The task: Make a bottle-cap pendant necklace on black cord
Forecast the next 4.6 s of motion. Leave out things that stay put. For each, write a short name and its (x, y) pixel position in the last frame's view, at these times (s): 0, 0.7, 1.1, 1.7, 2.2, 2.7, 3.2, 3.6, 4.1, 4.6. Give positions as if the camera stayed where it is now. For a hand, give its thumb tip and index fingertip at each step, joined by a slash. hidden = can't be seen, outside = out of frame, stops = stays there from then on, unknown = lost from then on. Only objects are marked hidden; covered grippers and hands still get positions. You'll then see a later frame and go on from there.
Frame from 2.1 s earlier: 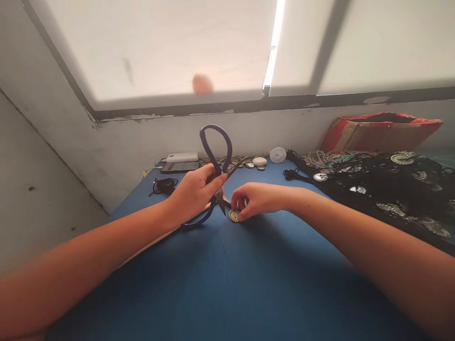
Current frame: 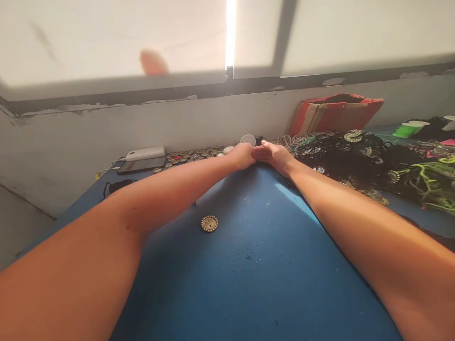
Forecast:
black cord: hidden (230, 155) (178, 145) (153, 144) (88, 144) (85, 141) (27, 180) (146, 225) (136, 190) (141, 224)
right hand: (262, 141)/(254, 152) (249, 159)/(249, 162) (255, 155)/(253, 159) (256, 154)/(256, 158) (226, 119)/(215, 125) (166, 207)/(168, 213) (193, 174)/(193, 184) (184, 187)/(185, 196) (213, 192)/(209, 191) (207, 210)/(192, 203)

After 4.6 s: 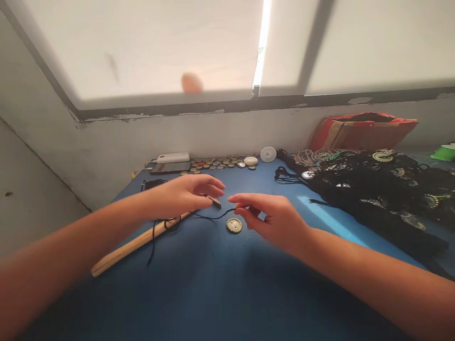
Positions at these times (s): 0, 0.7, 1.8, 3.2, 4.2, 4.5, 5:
black cord: (187, 215) (166, 221) (177, 219) stops
left hand: (213, 203)/(225, 191) (241, 211)/(236, 217) (244, 213)/(238, 219) (245, 214)/(239, 221) (241, 211)/(236, 216) (245, 214)/(237, 221) (240, 208)/(232, 217)
right hand: (241, 210)/(227, 203) (243, 212)/(232, 199) (242, 210)/(233, 198) (243, 213)/(232, 200) (243, 211)/(234, 193) stops

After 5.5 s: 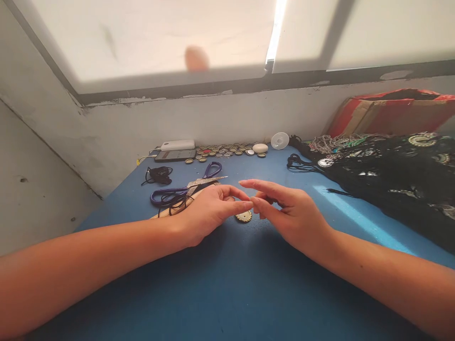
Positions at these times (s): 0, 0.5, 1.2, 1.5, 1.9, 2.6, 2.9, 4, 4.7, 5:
flattened metal bottle cap: (244, 215) (244, 215) (244, 215) (244, 215) (244, 215) (244, 215) (244, 215) (247, 196) stops
left hand: (255, 202)/(248, 206) (250, 194)/(241, 205) (257, 202)/(250, 205) (256, 203)/(247, 210) (251, 196)/(241, 206) (258, 204)/(248, 210) (249, 194)/(240, 204) (244, 191)/(237, 201) stops
right hand: (254, 199)/(241, 185) (255, 203)/(247, 173) (255, 200)/(246, 185) (254, 200)/(246, 186) (256, 204)/(249, 181) (255, 202)/(246, 186) (249, 205)/(244, 191) stops

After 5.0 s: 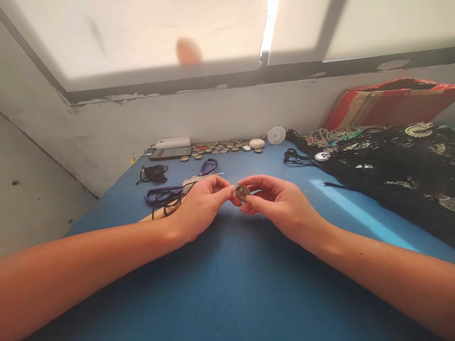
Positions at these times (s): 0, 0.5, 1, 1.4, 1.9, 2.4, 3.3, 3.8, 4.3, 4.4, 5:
flattened metal bottle cap: (242, 193) (243, 195) (243, 194) (243, 196) (243, 197) (246, 199) (245, 208) (245, 204) (241, 194) (243, 195) (246, 192)
left hand: (238, 185)/(233, 194) (241, 187)/(237, 196) (240, 186)/(238, 195) (241, 187)/(238, 196) (242, 189)/(240, 197) (245, 193)/(244, 201) (244, 200)/(248, 196) (245, 195)/(241, 201) (235, 182)/(233, 189) (230, 179)/(230, 186) (243, 202)/(242, 206)
right hand: (242, 194)/(238, 188) (242, 198)/(235, 186) (243, 197)/(234, 186) (245, 195)/(234, 186) (245, 196)/(234, 189) (247, 195)/(239, 194) (249, 200)/(240, 192) (254, 191)/(247, 185) (240, 196)/(236, 187) (243, 197)/(237, 185) (249, 197)/(239, 184)

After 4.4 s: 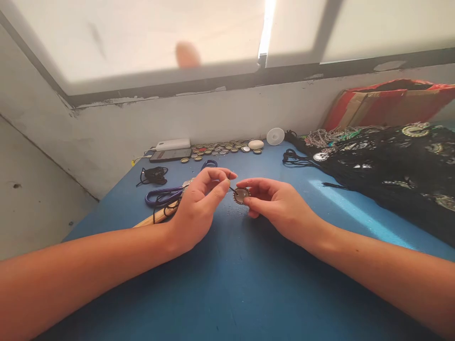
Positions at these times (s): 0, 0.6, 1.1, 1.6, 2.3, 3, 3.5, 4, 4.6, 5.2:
black cord: (170, 209) (179, 203) stops
left hand: (228, 180)/(228, 187) (241, 202)/(241, 207) (242, 200)/(240, 206) (243, 203)/(241, 208) (243, 198)/(239, 205) (241, 199)/(238, 206) (240, 201)/(239, 206) (243, 204)/(241, 208) (249, 201)/(248, 195) (240, 198)/(242, 191)
right hand: (241, 198)/(236, 186) (248, 198)/(238, 185) (247, 199)/(236, 188) (248, 200)/(237, 188) (246, 200)/(237, 188) (249, 202)/(235, 192) (250, 203)/(234, 195) (251, 203)/(235, 194) (248, 207)/(233, 188) (244, 200)/(242, 195)

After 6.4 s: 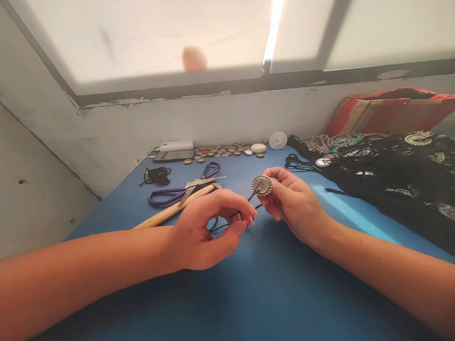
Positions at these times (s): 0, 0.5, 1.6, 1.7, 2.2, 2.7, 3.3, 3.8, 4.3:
flattened metal bottle cap: (262, 186) (251, 179) (216, 154) (211, 156) (173, 153) (157, 149) (137, 151) (156, 155) (184, 163)
black cord: (232, 219) (234, 216) (232, 166) (230, 166) (216, 169) (206, 166) (198, 167) (202, 165) (205, 177)
left hand: (242, 222)/(254, 214) (212, 165)/(220, 159) unknown
right hand: (263, 177)/(266, 180) (257, 178)/(262, 183) (259, 177)/(264, 182) (260, 177)/(264, 182) (260, 176)/(264, 181) (260, 177)/(265, 182) (261, 175)/(266, 182) (259, 178)/(264, 183) (253, 182)/(258, 189)

